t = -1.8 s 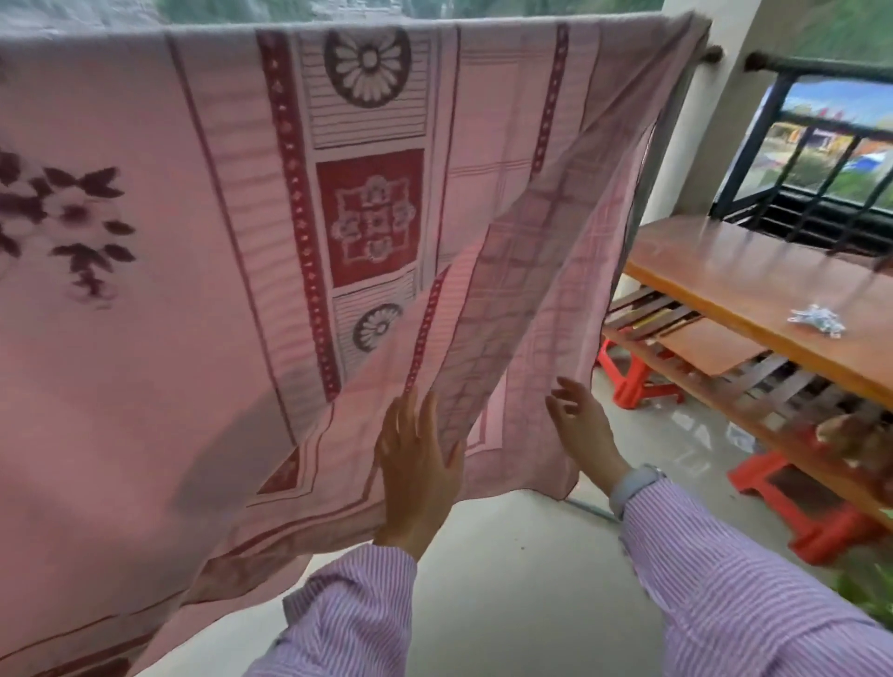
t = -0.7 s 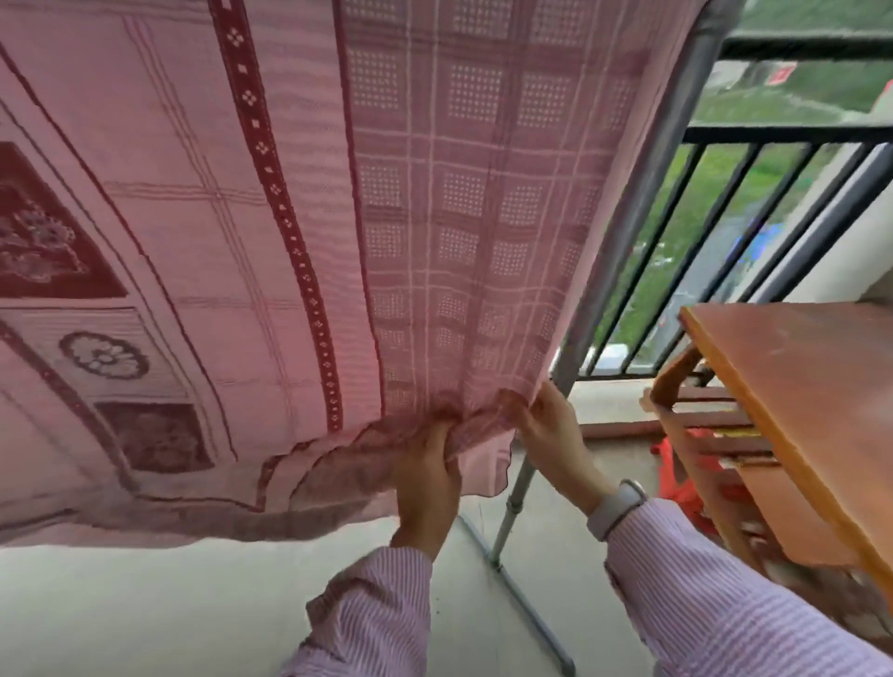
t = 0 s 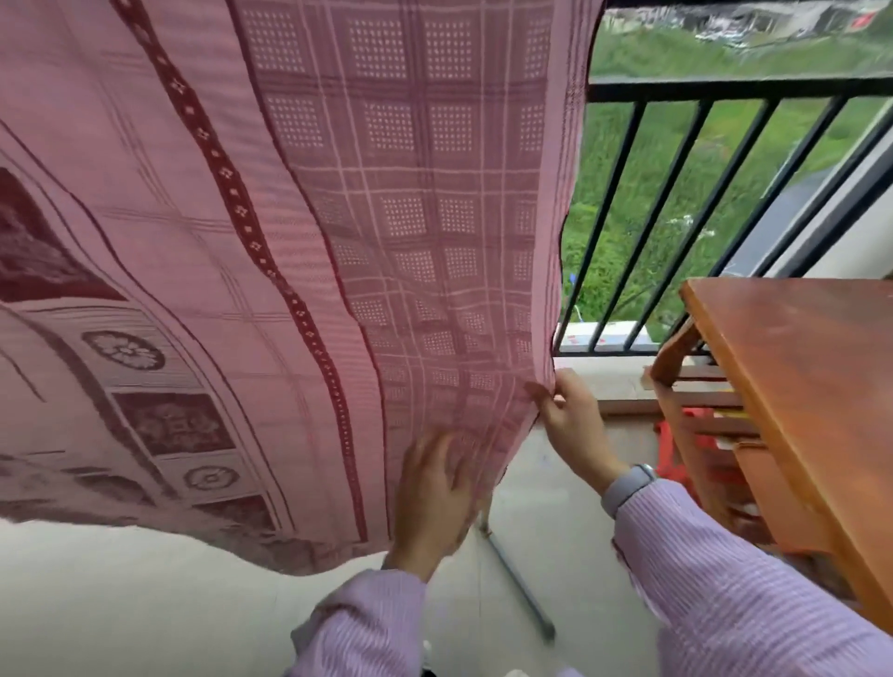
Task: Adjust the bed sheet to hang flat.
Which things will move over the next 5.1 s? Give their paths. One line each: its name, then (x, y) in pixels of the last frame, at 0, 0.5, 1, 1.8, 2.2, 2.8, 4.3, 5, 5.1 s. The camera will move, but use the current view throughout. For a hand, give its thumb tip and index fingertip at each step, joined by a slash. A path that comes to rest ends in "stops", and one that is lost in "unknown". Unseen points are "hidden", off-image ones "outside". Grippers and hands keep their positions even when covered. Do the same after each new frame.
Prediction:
pink patterned bed sheet: (279, 265) (288, 253) (288, 204) (380, 157) (418, 177) (363, 208) (375, 244) (438, 168) (454, 158)
left hand: (469, 453)/(464, 429) (521, 364)/(487, 342) (506, 291)/(477, 274) (580, 139)/(577, 149) (619, 186)/(578, 182) (549, 288)/(547, 292) (582, 322)/(544, 315) (577, 201)/(545, 188) (571, 113)/(538, 90)
right hand: (529, 383)/(538, 398) (510, 425)/(519, 431) (548, 218)/(545, 195) (547, 158)/(540, 170) (545, 173)/(545, 174) (534, 240)/(530, 247) (553, 371)/(571, 372) (603, 215)/(574, 197) (625, 134)/(591, 105)

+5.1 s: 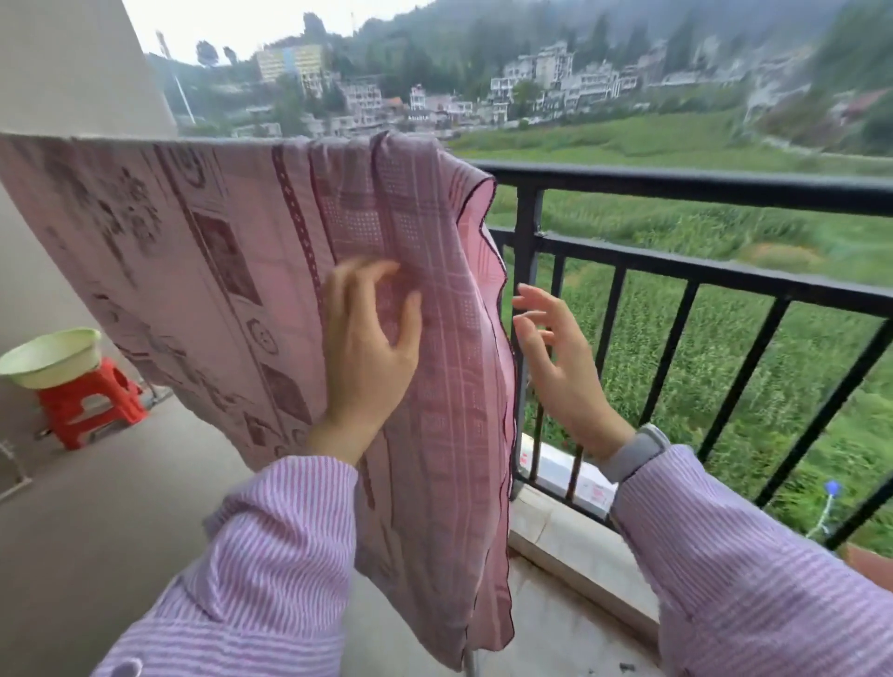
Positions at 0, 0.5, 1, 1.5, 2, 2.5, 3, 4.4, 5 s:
pink patterned bed sheet: (251, 300) (159, 233) (201, 259) (217, 267) (218, 268) (172, 212) (204, 242) (135, 224) (95, 214)
left hand: (409, 291)/(395, 271) (342, 156)/(354, 133) (278, 147)/(276, 138) (299, 158)/(304, 125) (298, 159)/(305, 121) (298, 167)/(297, 114) (199, 130)/(223, 128) (119, 130)/(148, 134) (82, 138)/(100, 127)
right hand: (518, 319)/(514, 288) (470, 139)/(457, 126) (405, 121)/(397, 100) (471, 130)/(463, 93) (430, 181)/(443, 182) (357, 154)/(358, 115) (271, 144)/(299, 122) (169, 131)/(198, 143) (130, 137)/(157, 141)

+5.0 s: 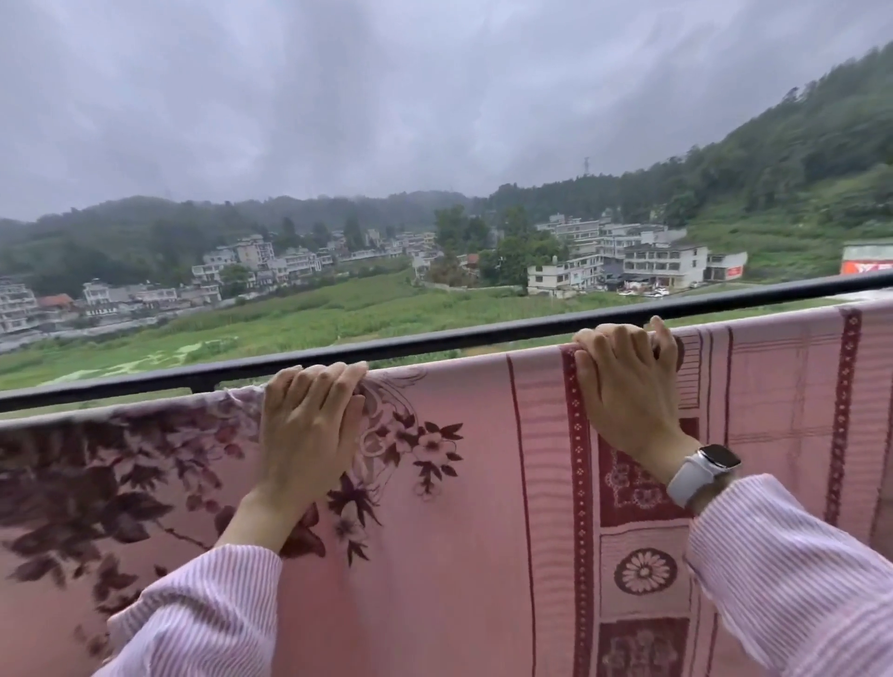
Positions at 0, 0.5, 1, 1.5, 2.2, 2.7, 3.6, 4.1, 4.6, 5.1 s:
pink patterned bed sheet: (419, 516) (353, 530) (295, 535) (177, 546) (55, 574) outside outside outside outside outside
left hand: (356, 388)/(356, 364) (269, 393)/(273, 381) (111, 395)/(132, 380) outside outside outside outside outside outside outside
right hand: (584, 351)/(584, 349) (409, 375)/(416, 366) (371, 373)/(380, 366) (154, 422)/(184, 387) outside outside outside outside outside outside

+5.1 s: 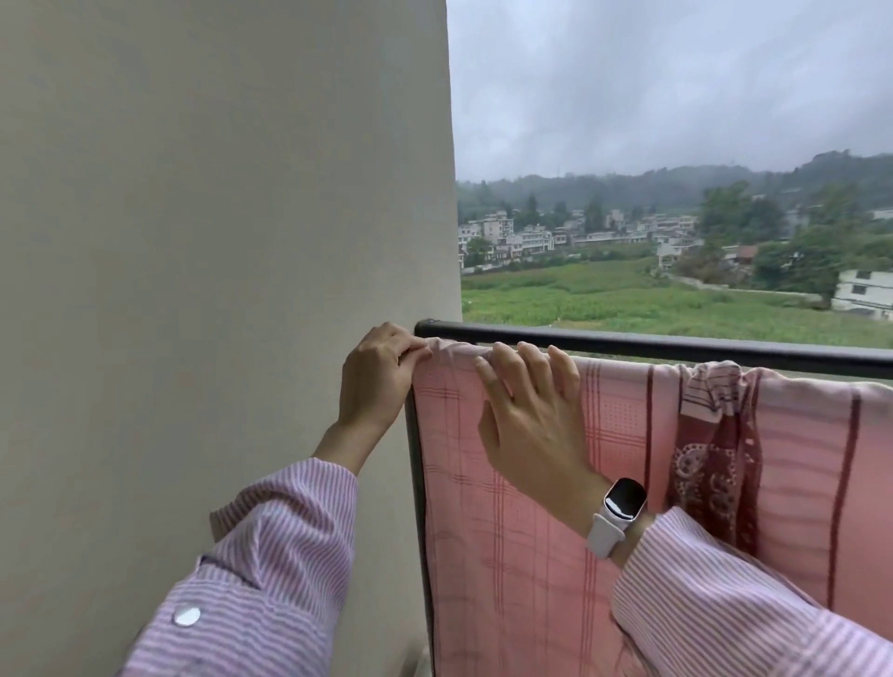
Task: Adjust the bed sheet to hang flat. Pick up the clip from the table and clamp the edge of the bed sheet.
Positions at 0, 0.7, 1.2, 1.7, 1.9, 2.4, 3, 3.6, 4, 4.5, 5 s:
pink patterned bed sheet: (684, 489) (641, 499) (649, 494) (726, 633) (785, 645) outside hidden hidden hidden hidden hidden
left hand: (427, 349)/(426, 344) (347, 352)/(348, 350) (370, 338)/(371, 336) (491, 612)/(505, 552) outside/(591, 628) outside unknown
right hand: (497, 402)/(488, 363) (453, 394)/(458, 353) (490, 385)/(487, 343) outside outside unknown

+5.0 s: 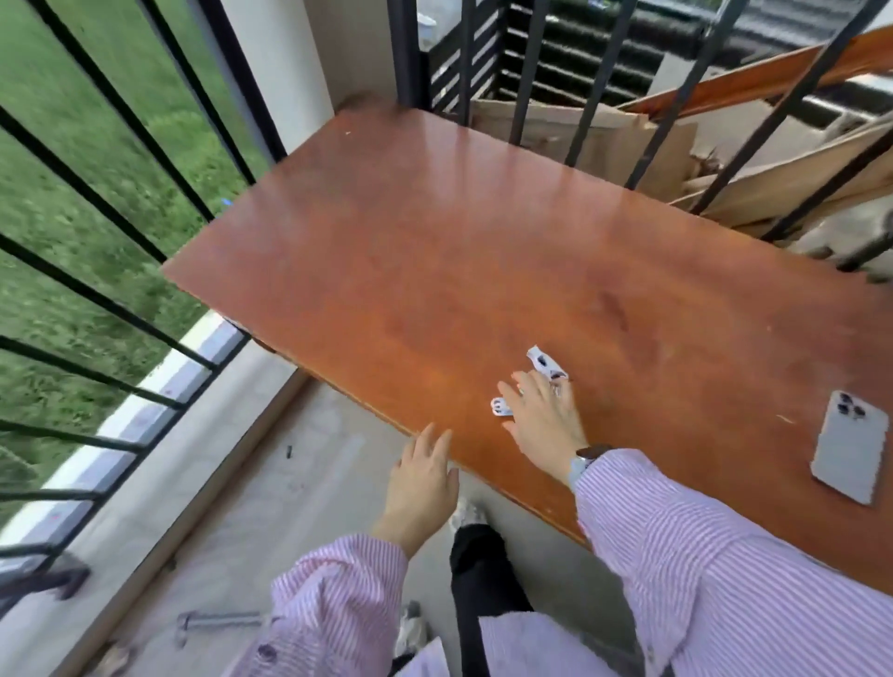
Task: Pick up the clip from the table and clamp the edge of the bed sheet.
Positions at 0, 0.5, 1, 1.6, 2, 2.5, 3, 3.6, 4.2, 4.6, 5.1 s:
pale grey plastic clip: (505, 406) (411, 386) outside hidden hidden hidden hidden hidden hidden hidden hidden
left hand: (452, 460)/(445, 420) (369, 452)/(358, 424) outside unknown
right hand: (512, 442)/(511, 402) (401, 394)/(403, 383) outside unknown

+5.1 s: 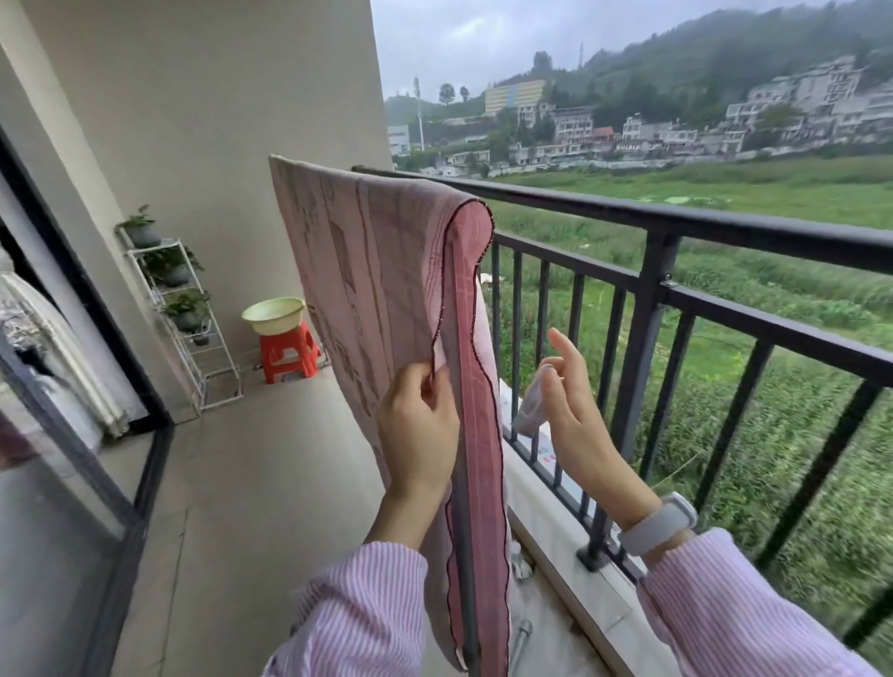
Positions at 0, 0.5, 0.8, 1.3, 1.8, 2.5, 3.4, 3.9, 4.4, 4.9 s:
pink patterned bed sheet: (384, 314) (393, 316) (386, 310) (383, 312) (385, 311) (417, 390) (417, 390) (417, 390) (409, 388) (406, 405)
pale grey plastic clip: (534, 402) (517, 408) (516, 416) (514, 416) (497, 420) (483, 424) stops
pale grey plastic clip: hidden hidden hidden hidden hidden hidden hidden outside (513, 625) (490, 578)
left hand: (439, 368)/(440, 380) (471, 358)/(477, 355) (474, 344)/(475, 350) (486, 350)/(477, 362) (487, 348)/(476, 360) (516, 637)/(520, 586) outside outside (474, 556)/(459, 551) (447, 601)/(435, 628)
right hand: (545, 363)/(551, 322) (494, 396)/(481, 360) (488, 402)/(487, 361) (517, 425)/(535, 380) (507, 438)/(519, 408) (574, 675)/(608, 650) unknown

